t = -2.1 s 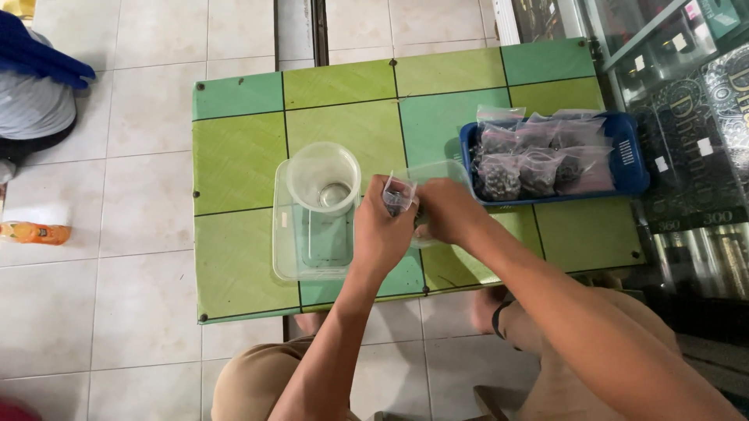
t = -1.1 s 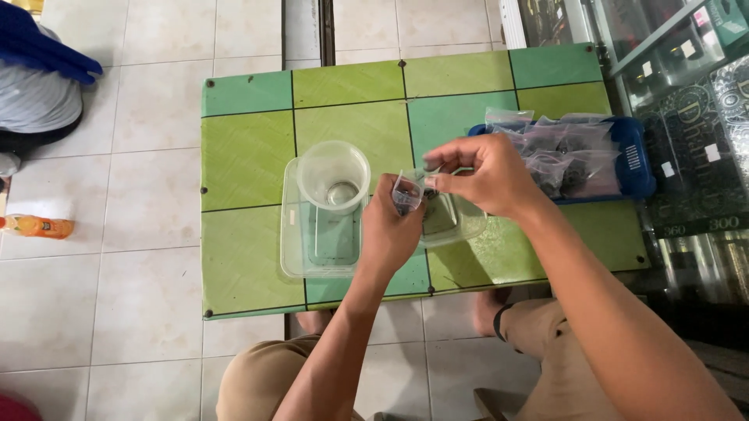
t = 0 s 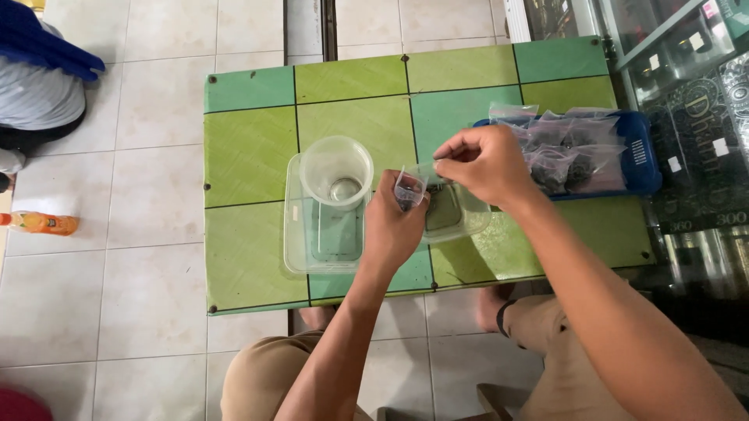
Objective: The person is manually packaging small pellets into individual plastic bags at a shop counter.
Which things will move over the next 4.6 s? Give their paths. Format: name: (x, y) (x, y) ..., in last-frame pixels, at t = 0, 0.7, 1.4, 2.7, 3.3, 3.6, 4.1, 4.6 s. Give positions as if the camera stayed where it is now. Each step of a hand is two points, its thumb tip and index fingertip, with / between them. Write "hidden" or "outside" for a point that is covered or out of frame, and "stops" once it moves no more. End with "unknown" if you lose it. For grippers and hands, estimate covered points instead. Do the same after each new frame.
right hand: (439, 167)/(436, 157) (429, 199)/(436, 206) (427, 211)/(421, 184) (429, 213)/(425, 205) (420, 189)/(424, 193) (434, 183)/(423, 167) (441, 211)/(437, 203) (436, 181)/(435, 151)

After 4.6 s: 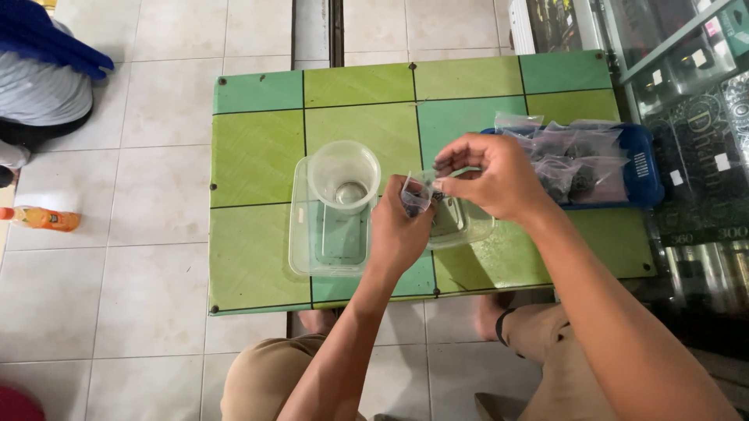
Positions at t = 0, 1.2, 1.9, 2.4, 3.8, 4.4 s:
right hand: (443, 186)/(442, 156) (433, 222)/(438, 193) (435, 203)/(446, 213) (444, 186)/(438, 180) (435, 185)/(433, 186) (436, 214)/(430, 206)

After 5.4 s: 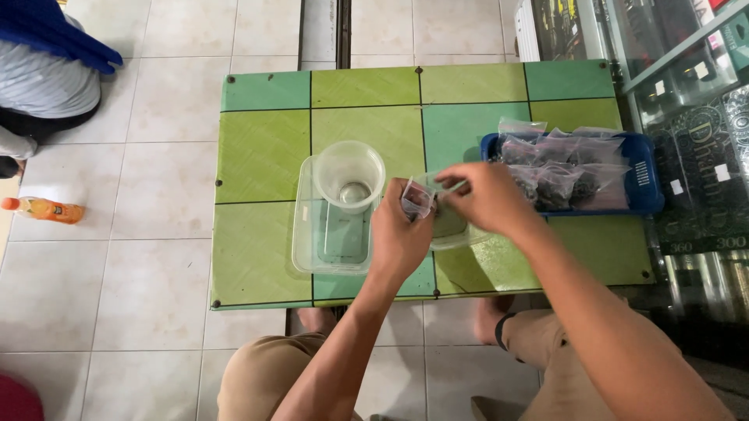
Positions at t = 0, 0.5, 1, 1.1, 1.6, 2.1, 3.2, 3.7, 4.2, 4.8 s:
right hand: (444, 198)/(435, 181) (435, 201)/(446, 212) (435, 179)/(437, 167) (432, 183)/(438, 168) (430, 218)/(427, 206) (429, 190)/(433, 187) (437, 200)/(431, 187) (437, 211)/(434, 207) (434, 189)/(437, 194) (426, 209)/(431, 210)

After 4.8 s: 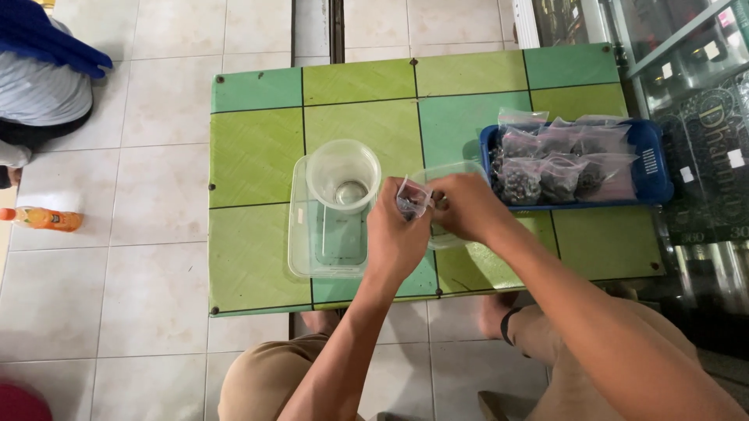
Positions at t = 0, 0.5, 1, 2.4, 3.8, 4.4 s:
right hand: (423, 208)/(429, 209) (436, 199)/(446, 211) (439, 184)/(433, 158) (453, 180)/(446, 159) (429, 221)/(432, 211) (438, 199)/(447, 208)

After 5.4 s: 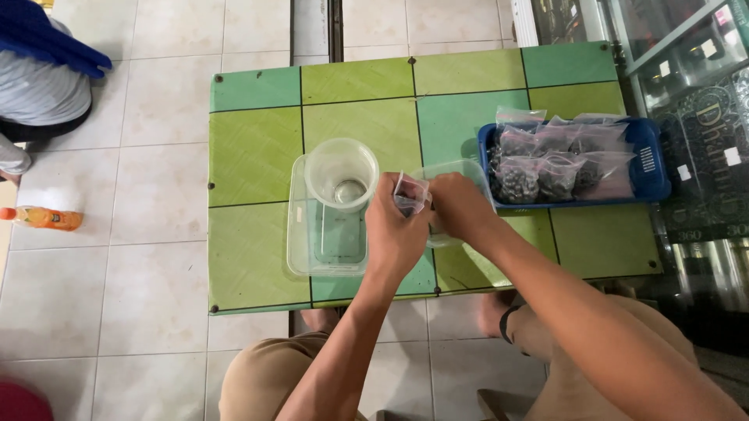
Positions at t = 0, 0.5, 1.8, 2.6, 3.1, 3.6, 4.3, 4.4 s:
right hand: (430, 208)/(432, 204) (429, 183)/(426, 186) (432, 192)/(443, 203) (429, 203)/(445, 211) (432, 193)/(430, 199) (438, 179)/(434, 165) (433, 186)/(438, 184) (440, 178)/(445, 165)

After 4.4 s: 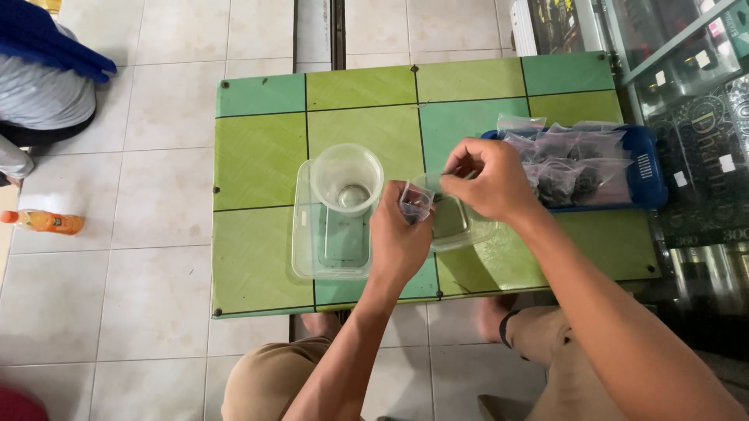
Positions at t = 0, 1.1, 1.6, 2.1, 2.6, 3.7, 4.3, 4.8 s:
right hand: (443, 184)/(447, 171) (435, 200)/(446, 211) (440, 185)/(438, 170) (433, 235)/(443, 195) (428, 206)/(447, 211) (445, 215)/(443, 211) (449, 180)/(443, 164) (444, 204)/(446, 211)

